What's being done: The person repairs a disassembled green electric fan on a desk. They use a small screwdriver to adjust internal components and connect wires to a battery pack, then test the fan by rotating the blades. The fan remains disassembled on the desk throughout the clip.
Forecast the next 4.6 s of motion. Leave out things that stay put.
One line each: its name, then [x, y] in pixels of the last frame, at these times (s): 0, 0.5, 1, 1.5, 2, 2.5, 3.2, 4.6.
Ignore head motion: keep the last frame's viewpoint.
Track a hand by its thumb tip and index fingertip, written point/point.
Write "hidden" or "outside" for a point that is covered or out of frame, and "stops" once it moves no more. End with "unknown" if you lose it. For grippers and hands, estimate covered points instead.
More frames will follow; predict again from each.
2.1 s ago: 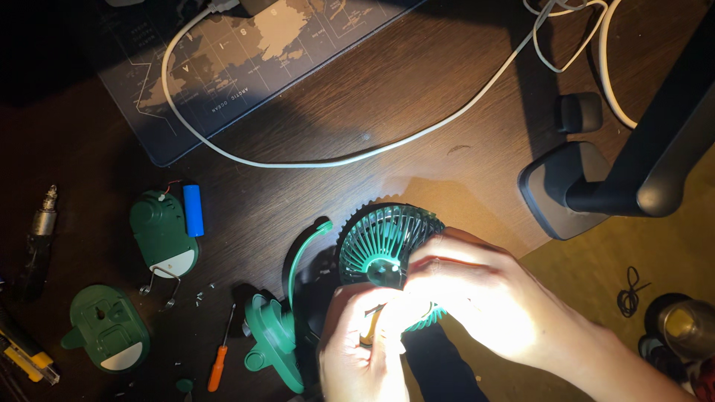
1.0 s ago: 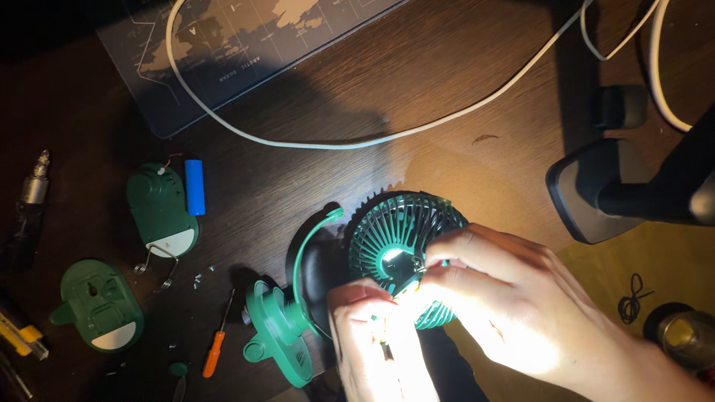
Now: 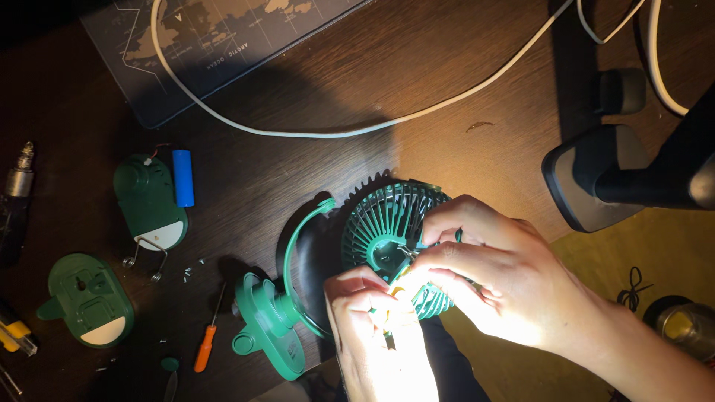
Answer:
green oblong cover with circuit board: [393, 293] [398, 289] [400, 292] [397, 287] [407, 297] [407, 294] hidden hidden
left hand: [412, 295]/[392, 299] [413, 292]/[391, 296] [411, 291]/[388, 282] [409, 293]/[386, 274] [417, 292]/[395, 270] [416, 290]/[395, 274] [418, 286]/[400, 274] [410, 291]/[382, 272]
right hand: [422, 289]/[417, 272] [421, 275]/[416, 261] [424, 287]/[423, 263] [424, 281]/[423, 264] [426, 282]/[423, 260] [425, 283]/[422, 260] [426, 272]/[422, 256] [422, 275]/[417, 260]

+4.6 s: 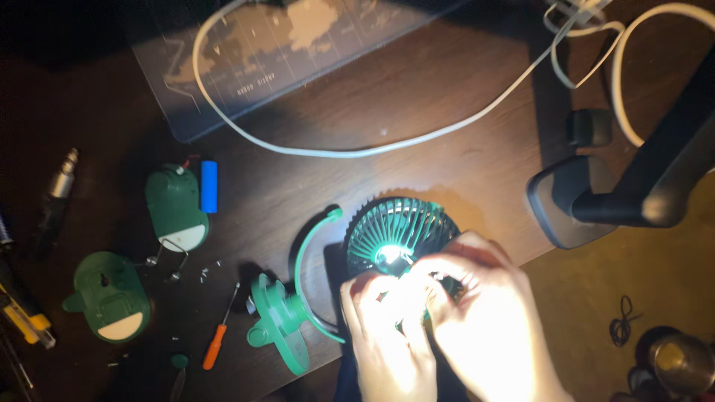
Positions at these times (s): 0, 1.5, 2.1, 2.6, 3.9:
green fan head with round grille: [401, 256] [406, 265] [410, 263] [412, 258] [442, 258]
green oblong cover with circuit board: hidden [413, 314] [413, 310] hidden [408, 250]
left hand: [413, 298]/[388, 279] [411, 316]/[393, 286] [411, 316]/[394, 283] [418, 304]/[398, 280] [396, 262]/[382, 225]
right hand: [424, 280]/[420, 267] [433, 301]/[426, 291] [430, 303]/[438, 286] [427, 295]/[437, 277] [469, 287]/[463, 281]

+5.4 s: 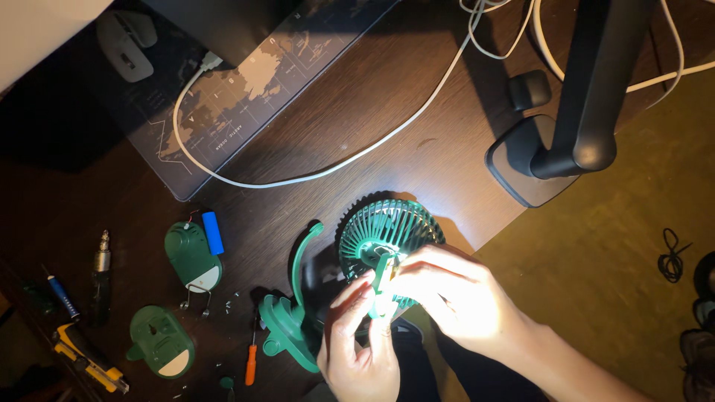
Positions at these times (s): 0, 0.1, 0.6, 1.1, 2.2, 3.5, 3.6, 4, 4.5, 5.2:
green fan head with round grille: [390, 252] [394, 252] [407, 250] [405, 249] [404, 250] [401, 251] [400, 252] stops
left hand: [388, 302]/[369, 291] [387, 301]/[369, 287] [389, 302]/[370, 281] [392, 297]/[376, 280] [385, 291]/[377, 275] [378, 290]/[370, 277] [378, 290]/[371, 278] [374, 293]/[364, 281] stops
right hand: [409, 292]/[397, 283] [409, 289]/[401, 279] [415, 279]/[403, 272] [418, 282]/[400, 277] [410, 282]/[408, 276] [417, 277]/[416, 265] [419, 276]/[421, 265] [402, 272]/[415, 266] [398, 280]/[410, 281] [404, 297]/[409, 285]

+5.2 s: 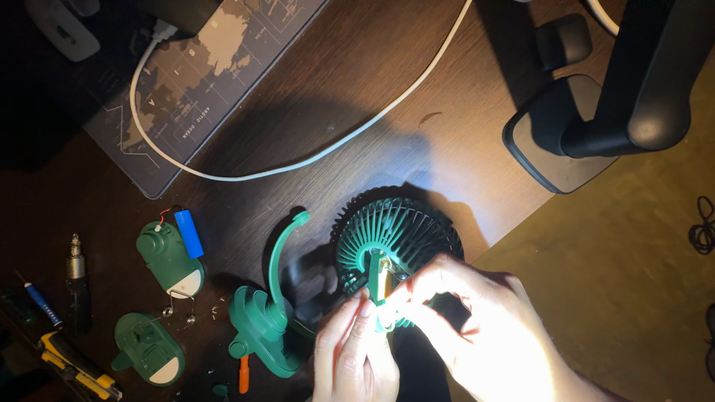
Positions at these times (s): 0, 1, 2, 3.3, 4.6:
left hand: [372, 306]/[364, 300] [373, 306]/[362, 299] [374, 307]/[364, 298] [377, 306]/[369, 294] [388, 297]/[378, 297]

